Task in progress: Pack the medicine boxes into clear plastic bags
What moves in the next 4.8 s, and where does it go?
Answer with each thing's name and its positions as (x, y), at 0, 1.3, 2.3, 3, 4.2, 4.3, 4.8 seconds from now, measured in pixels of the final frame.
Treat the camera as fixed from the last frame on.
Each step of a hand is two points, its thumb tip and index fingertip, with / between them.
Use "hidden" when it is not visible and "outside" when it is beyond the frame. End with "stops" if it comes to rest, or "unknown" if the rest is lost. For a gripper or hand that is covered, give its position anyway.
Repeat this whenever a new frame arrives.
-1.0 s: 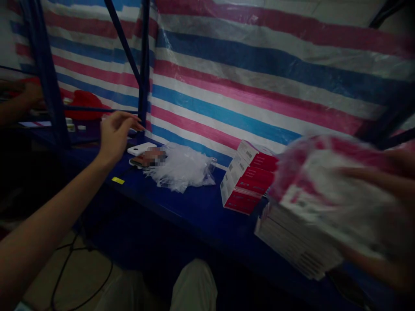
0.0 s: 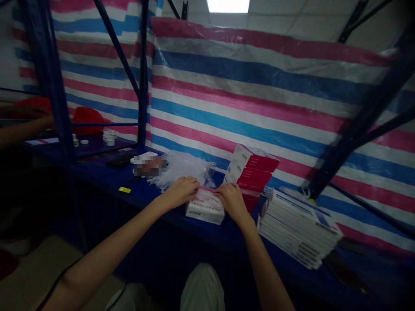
clear plastic bag: (206, 205) (207, 202) (198, 201) (206, 210) (203, 209) (203, 210) (206, 216)
left hand: (197, 193)/(197, 192) (185, 192)/(193, 185) (195, 222)/(205, 215) (184, 201)/(190, 200) (184, 198)/(192, 188) (188, 192)/(193, 186) (198, 197)/(201, 186)
right hand: (215, 193)/(213, 194) (226, 216)/(228, 208) (212, 222)/(205, 218) (231, 215)/(229, 209) (218, 198)/(218, 190) (215, 199)/(219, 190) (218, 223)/(222, 207)

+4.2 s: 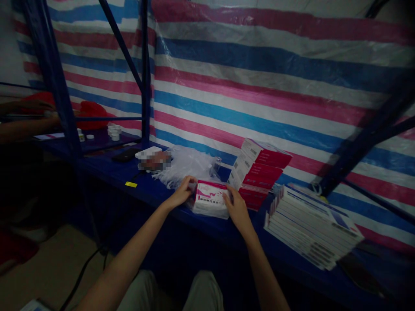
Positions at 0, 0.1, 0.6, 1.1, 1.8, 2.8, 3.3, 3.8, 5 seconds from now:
pink and white medicine box: (211, 199) (211, 198) (213, 200) (213, 199) (212, 202) (212, 201) (223, 185) hidden (267, 141)
clear plastic bag: (209, 206) (208, 206) (212, 213) (214, 215) stops
left hand: (189, 194)/(197, 184) (193, 188)/(198, 181) (203, 194)/(206, 182) (199, 213)/(205, 182) (195, 217)/(204, 182) (196, 207)/(202, 183) (204, 191)/(210, 183) (265, 151)/(256, 119) (274, 154)/(259, 132)
right hand: (224, 194)/(224, 186) (221, 195)/(224, 186) (224, 220)/(228, 204) (230, 195)/(227, 188) (228, 208)/(234, 191) (203, 216)/(201, 178) (220, 187)/(235, 153) unknown

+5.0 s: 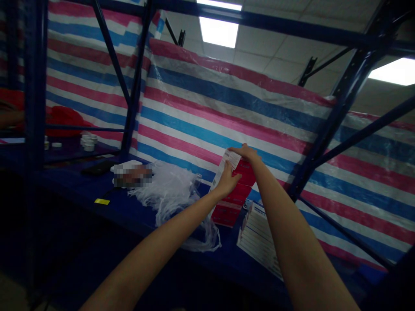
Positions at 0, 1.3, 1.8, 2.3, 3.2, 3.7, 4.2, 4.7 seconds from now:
clear plastic bag: (196, 235) (196, 235) (196, 235) (196, 235) (196, 235) (196, 235) (196, 235) (200, 215)
left hand: (243, 173)/(232, 154) outside/(196, 301) unknown

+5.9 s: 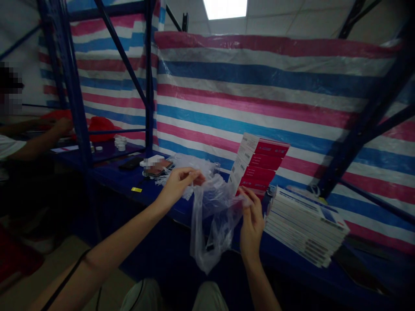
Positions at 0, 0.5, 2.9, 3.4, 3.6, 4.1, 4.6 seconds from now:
clear plastic bag: (214, 220) (194, 185) (193, 196) (191, 184) (189, 173) stops
left hand: (202, 170)/(203, 178) (162, 151)/(173, 154) (178, 189)/(176, 182) (174, 185)/(182, 172) (167, 166)/(175, 153) (172, 180)/(184, 170) (170, 178)/(177, 167)
right hand: (246, 202)/(241, 191) (231, 173)/(225, 172) (210, 171)/(210, 172) (213, 166)/(211, 167) (214, 156)/(212, 158) (194, 153)/(197, 154) (187, 152)/(189, 151)

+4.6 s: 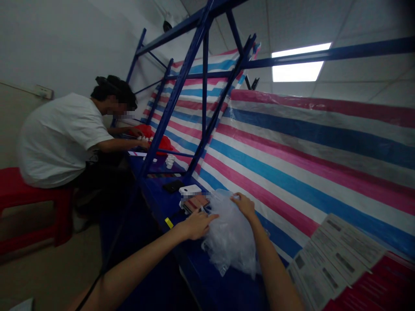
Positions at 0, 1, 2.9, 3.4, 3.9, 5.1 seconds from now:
clear plastic bag: (230, 232) (224, 238) (226, 229) stops
clear plastic bag with smiley print: hidden hidden outside outside hidden (251, 292)
left hand: (209, 227)/(220, 215) (232, 255)/(243, 246) outside outside outside (246, 241)/(242, 238)
right hand: (231, 198)/(233, 196) (234, 212)/(236, 204) outside unknown

